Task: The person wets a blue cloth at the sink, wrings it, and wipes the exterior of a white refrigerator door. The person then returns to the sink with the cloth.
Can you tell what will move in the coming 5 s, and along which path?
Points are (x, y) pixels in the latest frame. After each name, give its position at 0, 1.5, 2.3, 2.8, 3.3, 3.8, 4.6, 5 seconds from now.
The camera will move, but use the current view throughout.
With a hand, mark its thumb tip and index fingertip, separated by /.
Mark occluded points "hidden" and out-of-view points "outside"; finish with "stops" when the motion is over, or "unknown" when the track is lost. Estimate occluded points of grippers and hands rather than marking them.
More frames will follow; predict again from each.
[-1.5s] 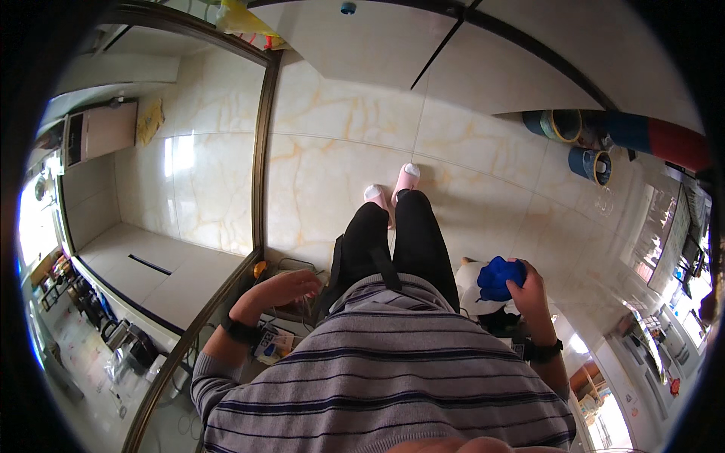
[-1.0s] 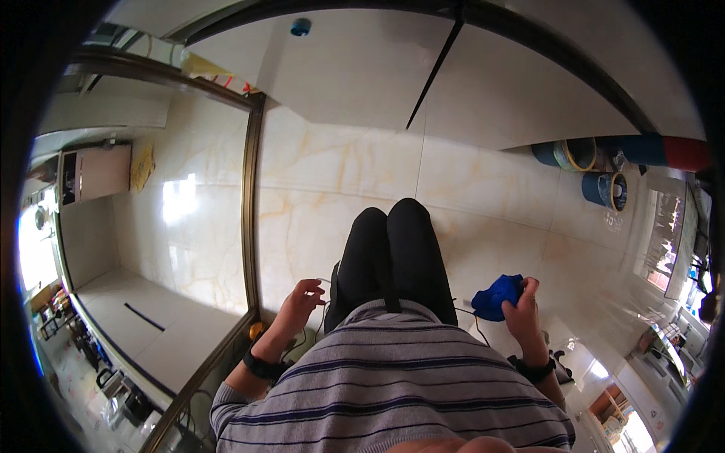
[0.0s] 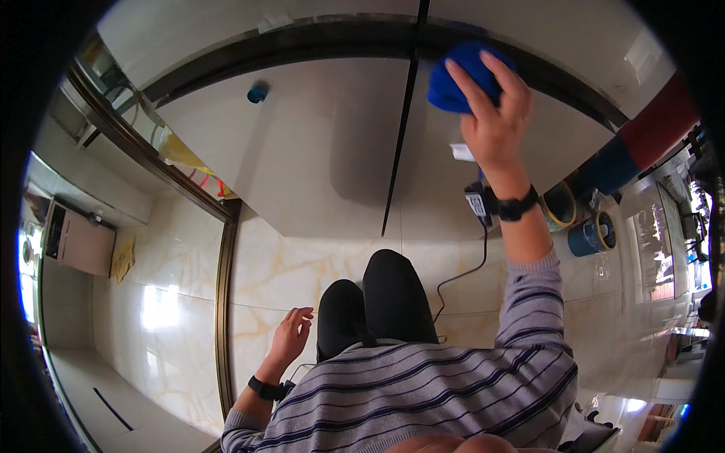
blue cloth: (467, 79) (381, 132) (362, 104) (365, 146) (371, 132) (286, 116) (278, 186) (347, 158)
left hand: (306, 323)/(310, 312) (379, 179)/(400, 162) (389, 169)/(389, 137) (383, 189)/(361, 163) (401, 153)/(391, 132) (320, 125)/(306, 112) (290, 180)/(273, 173) (397, 175)/(381, 154)
right hand: (468, 94)/(448, 71) (387, 165)/(365, 149) (360, 141)/(340, 120) (369, 158)/(353, 149) (431, 129)/(416, 117) (450, 131)/(441, 123) (450, 137)/(445, 127) (449, 137)/(445, 127)

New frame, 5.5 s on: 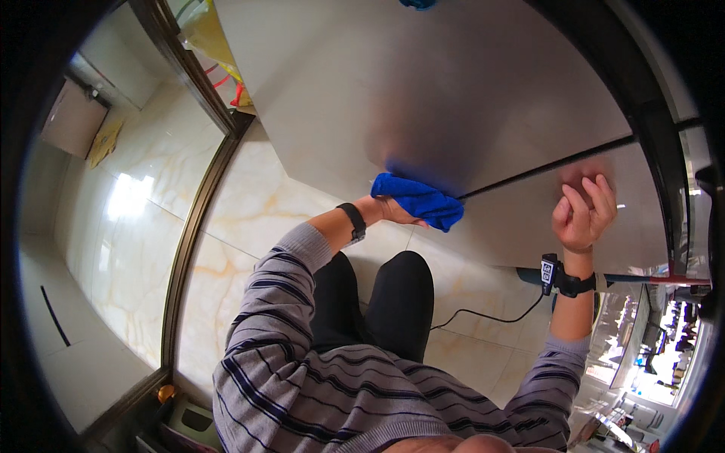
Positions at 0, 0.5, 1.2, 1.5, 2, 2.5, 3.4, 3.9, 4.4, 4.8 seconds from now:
blue cloth: (419, 199) (494, 148) (312, 142) (295, 156) (362, 193) (400, 213) (318, 191) (300, 178) (390, 198) (442, 171)
left hand: (428, 224)/(443, 198) (519, 182)/(535, 151) (333, 132)/(317, 122) (318, 135)/(306, 127) (388, 185)/(377, 172) (444, 207)/(445, 191) (339, 193)/(333, 182) (309, 177)/(317, 162) (392, 186)/(400, 176) (453, 163)/(475, 162)
right hand: (566, 196)/(567, 185) (568, 197)/(570, 185) (576, 199)/(578, 189) (575, 198)/(578, 187) (574, 195)/(576, 187) (579, 196)/(580, 190) (577, 203)/(581, 198) (577, 203)/(576, 197) (553, 192)/(562, 185) (478, 234)/(485, 216)

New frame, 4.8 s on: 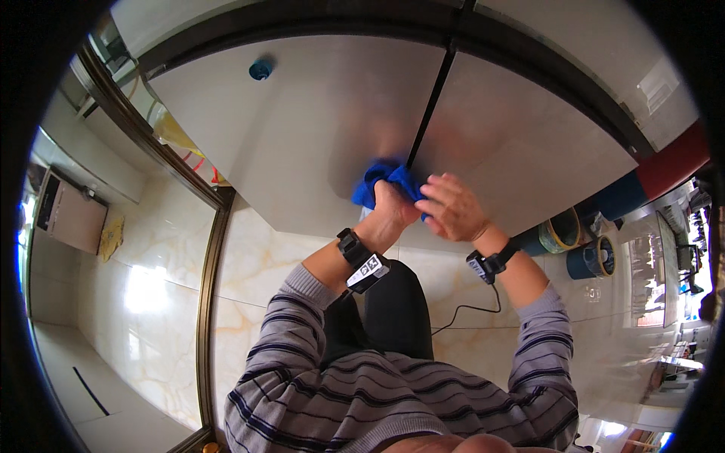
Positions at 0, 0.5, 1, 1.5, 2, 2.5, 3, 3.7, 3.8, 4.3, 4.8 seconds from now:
blue cloth: (387, 181) (413, 157) (430, 150) (436, 137) (464, 101) (526, 131) (589, 177) (551, 214) (542, 217) (502, 237) (480, 250)
left hand: (394, 172)/(413, 163) (409, 145)/(432, 154) (416, 135)/(424, 141) (444, 119)/(429, 132) (375, 79)/(388, 93) (362, 97)/(364, 106) (346, 106)/(348, 119) (347, 116)/(350, 118) (346, 118)/(347, 118) (342, 126)/(340, 122) (333, 127)/(333, 122)
right hand: (427, 219)/(419, 201) (415, 193)/(416, 168) (442, 190)/(461, 156) (414, 164)/(447, 130) (418, 101)/(428, 64) (494, 119)/(519, 89) (579, 158)/(612, 154) (572, 201)/(574, 197) (560, 206)/(565, 205) (523, 223)/(527, 223) (510, 245)/(505, 229)

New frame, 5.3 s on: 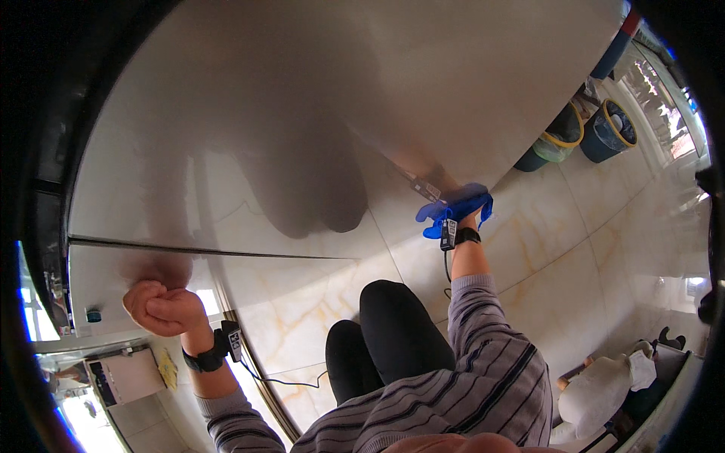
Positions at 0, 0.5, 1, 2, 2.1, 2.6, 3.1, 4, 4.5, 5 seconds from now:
blue cloth: (455, 210) (449, 205) (474, 165) (364, 251) (367, 244) (457, 188) (442, 217) (387, 245) (341, 249) (297, 258)
left hand: (147, 306)/(153, 288) (154, 290)/(158, 275) (160, 277)/(166, 268) (158, 277)/(162, 268) (157, 279)/(162, 270) (156, 287)/(163, 272) (159, 292)/(163, 275) (162, 276)/(168, 269) (163, 252)/(164, 260) (190, 280)/(190, 283)
right hand: (478, 183)/(461, 176) (463, 179)/(451, 173) (468, 146)/(481, 126) (328, 246)/(312, 259) (334, 228)/(316, 239) (415, 178)/(424, 164) (419, 199)/(430, 192) (369, 235)/(372, 232) (317, 235)/(314, 230) (297, 249)/(287, 241)

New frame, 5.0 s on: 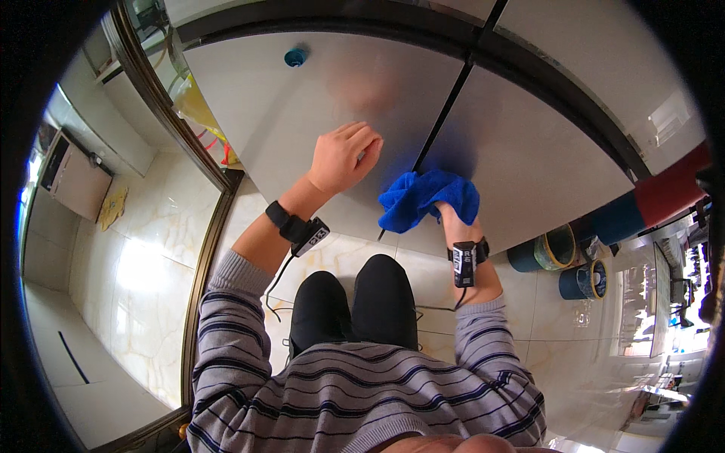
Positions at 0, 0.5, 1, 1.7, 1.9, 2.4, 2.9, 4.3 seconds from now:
blue cloth: (426, 197) (526, 169) (589, 167) (479, 97) (438, 77) (332, 54) (387, 46) (413, 31)
left hand: (377, 143)/(374, 144) (365, 164)/(360, 165) (368, 162)/(363, 165) (353, 163)/(349, 166) (340, 158)/(337, 160) (312, 167)/(310, 169) (316, 168)/(314, 172) (351, 62)/(342, 31)
right hand: (432, 193)/(431, 184) (528, 169)/(538, 152) (575, 145)/(587, 144) (434, 89)/(440, 95) (386, 78)/(391, 79) (268, 82)/(271, 65) (348, 60)/(369, 37) (381, 41)/(379, 25)

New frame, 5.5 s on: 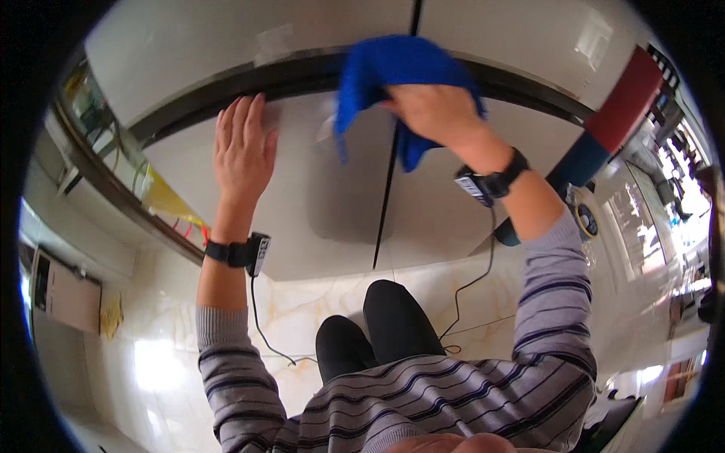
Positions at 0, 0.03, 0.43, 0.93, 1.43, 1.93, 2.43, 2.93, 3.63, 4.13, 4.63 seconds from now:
blue cloth: (406, 82) (414, 83) (450, 83) (366, 91) (338, 82) (433, 76) (539, 104) (546, 134) (449, 126) (560, 134) (508, 136)
left hand: (272, 126)/(262, 96) (273, 126)/(261, 96) (274, 119)/(257, 95) (279, 124)/(261, 100) (269, 129)/(257, 103) (260, 128)/(251, 101) (253, 125)/(240, 103) stops
right hand: (381, 105)/(384, 91) (391, 108)/(397, 92) (440, 67)/(448, 60) (355, 93)/(333, 68) (290, 73)/(288, 72) (432, 62)/(429, 60) (552, 103)/(551, 103) (549, 111)/(555, 104) (455, 101)/(460, 97) (550, 119)/(553, 119) (524, 118)/(529, 122)

